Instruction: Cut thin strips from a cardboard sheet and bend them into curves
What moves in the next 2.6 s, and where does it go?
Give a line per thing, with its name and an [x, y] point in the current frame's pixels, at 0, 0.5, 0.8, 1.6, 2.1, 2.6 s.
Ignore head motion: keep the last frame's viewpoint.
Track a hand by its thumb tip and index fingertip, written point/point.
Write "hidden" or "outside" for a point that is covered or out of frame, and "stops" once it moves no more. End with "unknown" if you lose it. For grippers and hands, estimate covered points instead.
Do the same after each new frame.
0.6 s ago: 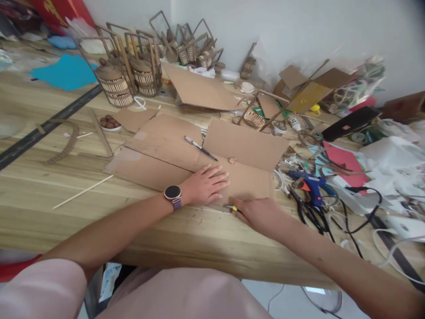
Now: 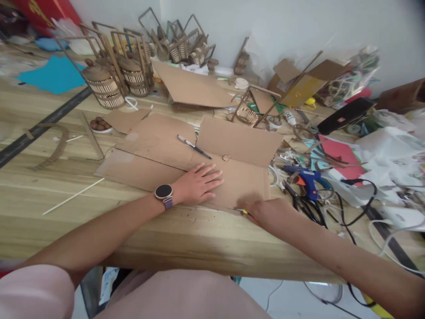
yellow and black utility knife: [246, 213] [263, 218] [275, 222] [299, 230] [296, 231] [259, 199]
left hand: [216, 196]/[223, 182] [215, 196]/[223, 181] [215, 196]/[223, 182] [216, 196]/[223, 181] [212, 186]/[216, 174] [195, 184]/[198, 167]
right hand: [246, 212]/[246, 210] [267, 217]/[261, 212] [277, 222]/[273, 217] [297, 228]/[292, 225] [271, 210]/[278, 210] [252, 201]/[254, 201]

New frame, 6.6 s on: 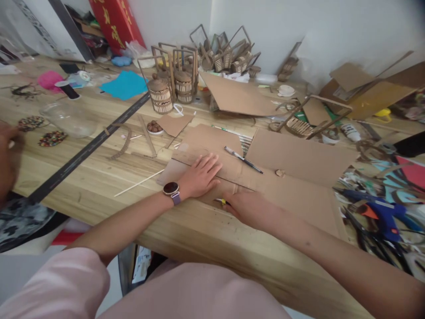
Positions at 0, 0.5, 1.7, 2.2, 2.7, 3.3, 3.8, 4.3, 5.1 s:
yellow and black utility knife: [226, 203] [225, 203] [227, 205] [238, 210] [266, 218] [227, 204] [239, 210] [251, 216] [242, 212]
large flattened cardboard sheet: [249, 177] hidden [249, 176] [249, 176] [250, 177] [250, 176] [250, 176] [250, 177] [263, 182]
right hand: [225, 205]/[229, 205] [224, 205]/[227, 205] [239, 208]/[232, 207] [242, 211]/[240, 210] [263, 218]/[262, 222] [229, 206]/[232, 208] unknown

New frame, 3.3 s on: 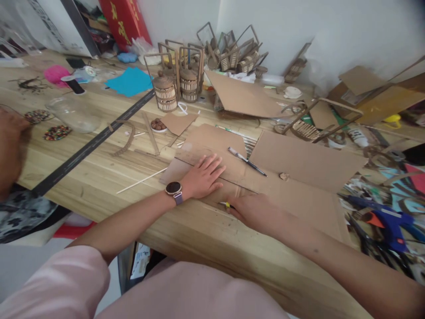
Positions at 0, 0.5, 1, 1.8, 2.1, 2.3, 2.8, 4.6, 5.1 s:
yellow and black utility knife: [228, 206] [240, 212] [252, 218] [243, 214] [222, 208] [221, 208] [218, 207] [226, 209] [231, 213]
large flattened cardboard sheet: [253, 178] [253, 178] [252, 179] [266, 184] stops

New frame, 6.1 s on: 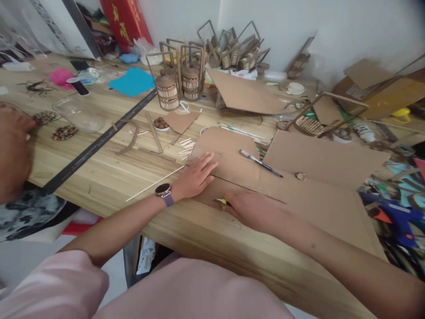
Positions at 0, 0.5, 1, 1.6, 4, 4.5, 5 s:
yellow and black utility knife: [226, 202] [212, 198] [209, 198] [218, 202] [209, 203] [244, 215] [208, 200]
right hand: [226, 207]/[231, 207] [212, 202]/[217, 202] [213, 200]/[214, 200] [234, 205]/[226, 205] [225, 203]/[217, 206] [255, 217]/[243, 213] [206, 204]/[211, 203]

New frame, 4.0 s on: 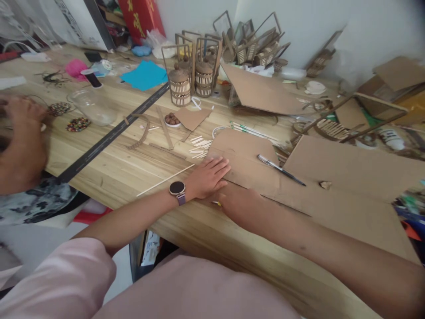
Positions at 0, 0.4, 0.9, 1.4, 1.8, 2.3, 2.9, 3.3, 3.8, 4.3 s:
yellow and black utility knife: [218, 204] [254, 219] [217, 201] [209, 199] [207, 199] [231, 210] [207, 199] [203, 198] stops
right hand: [236, 205]/[227, 208] [266, 222]/[252, 216] [216, 204]/[220, 204] [216, 201]/[215, 199] [220, 200]/[216, 201] [252, 216]/[236, 211] [207, 201]/[212, 201] [207, 201]/[211, 200] [206, 199]/[210, 199] [215, 200]/[210, 200]

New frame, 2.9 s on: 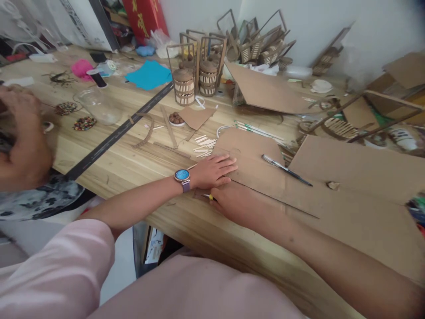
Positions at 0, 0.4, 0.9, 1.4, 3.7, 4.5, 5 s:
yellow and black utility knife: [212, 198] [208, 197] [207, 196] [205, 196] [212, 195] [216, 201] [254, 217]
right hand: [212, 200]/[217, 200] [212, 200]/[215, 199] [211, 198]/[214, 198] [220, 199]/[215, 199] [214, 197]/[219, 196] [225, 201]/[224, 203] [261, 218]/[257, 216]

